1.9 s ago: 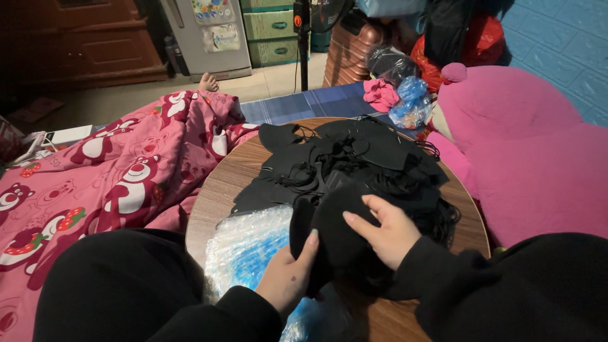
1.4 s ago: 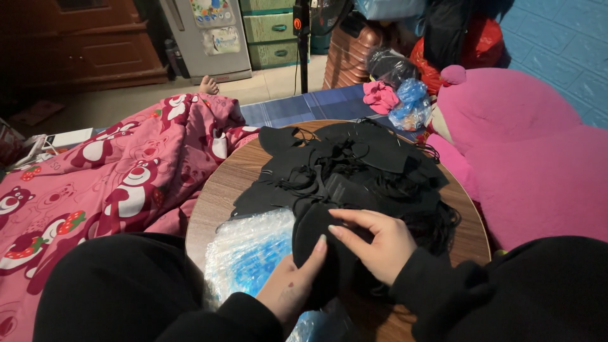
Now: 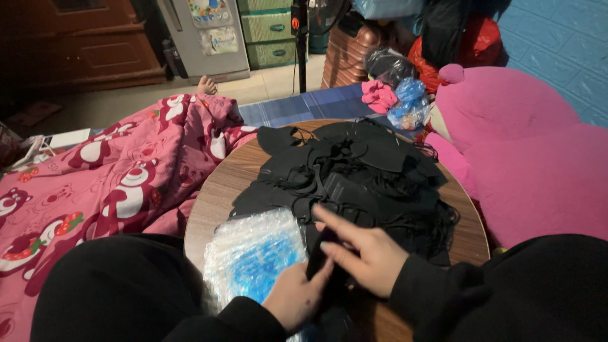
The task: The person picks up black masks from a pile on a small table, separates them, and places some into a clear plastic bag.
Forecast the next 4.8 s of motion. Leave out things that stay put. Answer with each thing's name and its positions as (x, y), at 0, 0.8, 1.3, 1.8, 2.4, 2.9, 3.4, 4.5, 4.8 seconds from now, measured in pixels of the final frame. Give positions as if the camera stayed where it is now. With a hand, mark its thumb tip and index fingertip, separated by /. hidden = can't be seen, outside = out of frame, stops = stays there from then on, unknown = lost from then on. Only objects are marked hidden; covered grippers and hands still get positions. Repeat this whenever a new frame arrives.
stack of black masks: (328, 266) (272, 226) (283, 228) (289, 232) (304, 249) (326, 259) (326, 254) (301, 238) (295, 236)
black mask: hidden (378, 280) (375, 280) (362, 232) (338, 243) (331, 254) hidden hidden hidden
left hand: (330, 261)/(327, 288) (257, 218)/(283, 234) (272, 219)/(293, 236) (279, 221)/(299, 242) (293, 222)/(326, 241) (328, 243)/(341, 265) (328, 249)/(338, 264) (287, 224)/(310, 252) (287, 224)/(306, 244)
right hand: (333, 252)/(319, 207) (374, 265)/(362, 242) (381, 277)/(370, 266) (359, 215)/(365, 205) (342, 225)/(339, 212) (335, 233)/(328, 217) (327, 241)/(320, 194) (358, 234)/(362, 227) (376, 256)/(372, 239)

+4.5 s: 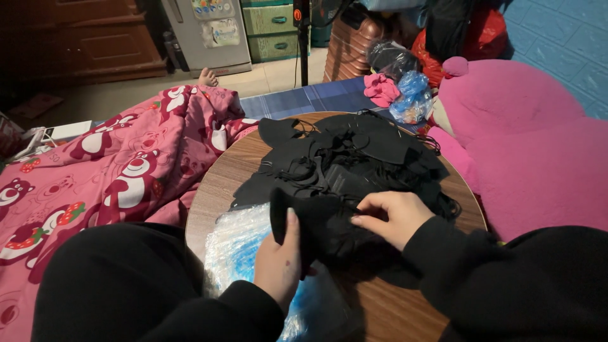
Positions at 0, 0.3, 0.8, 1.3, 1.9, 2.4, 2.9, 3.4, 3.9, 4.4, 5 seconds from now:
stack of black masks: (302, 224) (297, 223) (305, 221) (303, 223) (305, 227) (308, 241) (329, 250) (329, 252) (323, 243) (329, 236) (319, 233)
black mask: hidden (386, 261) (384, 256) (385, 252) (387, 204) (342, 233) (333, 247) (333, 249) hidden hidden hidden
left hand: (288, 210)/(311, 239) (288, 210)/(308, 231) (306, 229)/(312, 224) (308, 224)/(311, 235) (310, 225)/(316, 245) (311, 213)/(340, 233) (329, 230)/(344, 260) (328, 231)/(342, 260) (323, 251)/(327, 253) (324, 254)/(325, 245) (312, 220)/(324, 249)
right hand: (359, 222)/(363, 215) (377, 244)/(373, 227) (383, 264)/(369, 236) (366, 238)/(372, 229) (405, 163)/(403, 164) (342, 211)/(342, 191) (336, 221)/(330, 203) (335, 225)/(330, 207) (329, 218)/(327, 204) (322, 230)/(320, 212) (331, 235)/(329, 215)

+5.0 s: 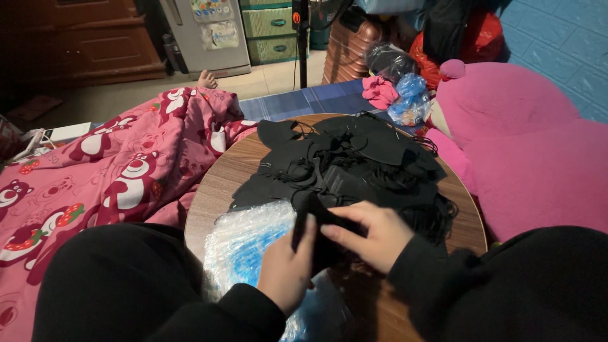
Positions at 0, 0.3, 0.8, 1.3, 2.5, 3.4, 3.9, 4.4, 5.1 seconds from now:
stack of black masks: (318, 233) (295, 224) (287, 224) (288, 226) (322, 247) (324, 242) (329, 237) (328, 237) (303, 227)
black mask: hidden hidden (378, 257) (380, 261) (329, 242) hidden hidden hidden hidden
left hand: (311, 220)/(323, 249) (270, 203)/(298, 229) (265, 206)/(294, 230) (266, 205)/(296, 229) (329, 229)/(342, 248) (326, 243)/(332, 256) (328, 264)/(323, 250) (324, 260)/(323, 254) (292, 213)/(305, 232)
right hand: (330, 234)/(328, 215) (349, 236)/(355, 221) (382, 253)/(374, 235) (381, 243)/(382, 252) (335, 221)/(336, 213) (329, 221)/(333, 211) (317, 240)/(321, 215) (314, 244)/(318, 213) (358, 227)/(355, 219)

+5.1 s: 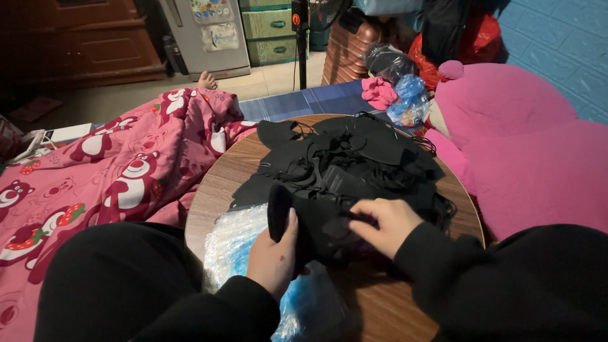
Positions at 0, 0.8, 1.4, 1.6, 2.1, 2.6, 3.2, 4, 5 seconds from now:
stack of black masks: (302, 226) (294, 226) (292, 226) (296, 228) (307, 241) (326, 248) (327, 248) (326, 235) (326, 236)
black mask: hidden (380, 259) (384, 246) (367, 223) (339, 236) (331, 245) hidden hidden hidden
left hand: (292, 212)/(305, 231) (284, 212)/(300, 231) (285, 211)/(300, 230) (289, 216)/(303, 233) (310, 212)/(344, 226) (330, 227)/(346, 249) (326, 238)/(336, 264) (321, 261)/(329, 258) (320, 258)/(323, 252)
right hand: (357, 227)/(354, 219) (384, 250)/(371, 234) (371, 233)/(374, 222) (367, 193)/(371, 188) (341, 211)/(339, 200) (337, 218)/(335, 207) (333, 219)/(328, 190) (317, 244)/(322, 185) (319, 240)/(317, 194)

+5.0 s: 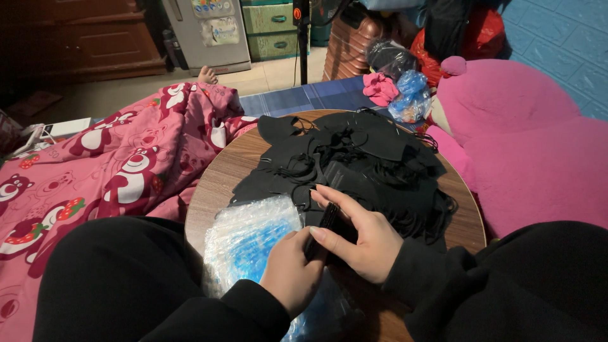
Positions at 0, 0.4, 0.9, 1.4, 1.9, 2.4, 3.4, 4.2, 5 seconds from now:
stack of black masks: (328, 231) (327, 231) (327, 232) (328, 231) (284, 216) (271, 210) (270, 210) (299, 233) (323, 242)
black mask: hidden hidden hidden hidden (346, 236) (346, 236) (348, 240) (334, 228) (328, 237)
left hand: (322, 254)/(325, 247) (321, 255)/(327, 251) (321, 255)/(329, 250) (323, 253)/(335, 248) (275, 206)/(292, 217) (260, 201)/(277, 212) (258, 201)/(278, 211) (304, 205)/(338, 219) (325, 222)/(341, 238)
right hand: (321, 235)/(319, 189) (321, 237)/(318, 188) (321, 236)/(318, 189) (319, 250)/(323, 181) (379, 235)/(376, 216) (351, 237)/(346, 211) (361, 254)/(351, 229) (341, 210)/(340, 191) (337, 215)/(329, 201)

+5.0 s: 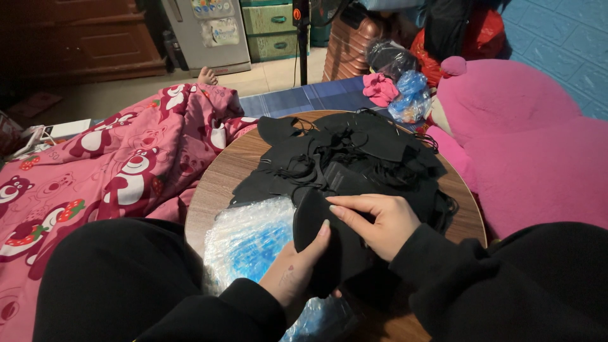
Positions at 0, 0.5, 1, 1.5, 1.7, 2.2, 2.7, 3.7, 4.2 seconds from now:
stack of black masks: (325, 242) (331, 245) (330, 245) (306, 223) (296, 219) (290, 215) (290, 212) (324, 243) (325, 247)
black mask: (372, 283) (372, 283) (372, 283) (372, 283) (372, 283) (372, 280) (364, 211) (332, 240) (331, 245)
left hand: (328, 222)/(343, 238) (335, 248)/(337, 260) (330, 241)/(337, 264) (296, 209)/(308, 232) (284, 204)/(301, 222) (279, 201)/(298, 219) (278, 199)/(296, 220) (326, 224)/(342, 249) (327, 229)/(340, 252)
right hand: (339, 215)/(332, 201) (324, 238)/(311, 199) (322, 240)/(308, 214) (361, 227)/(360, 213) (359, 239)/(365, 216) (365, 269)/(355, 238) (366, 190)/(377, 186) (338, 218)/(332, 201) (338, 224)/(332, 205)

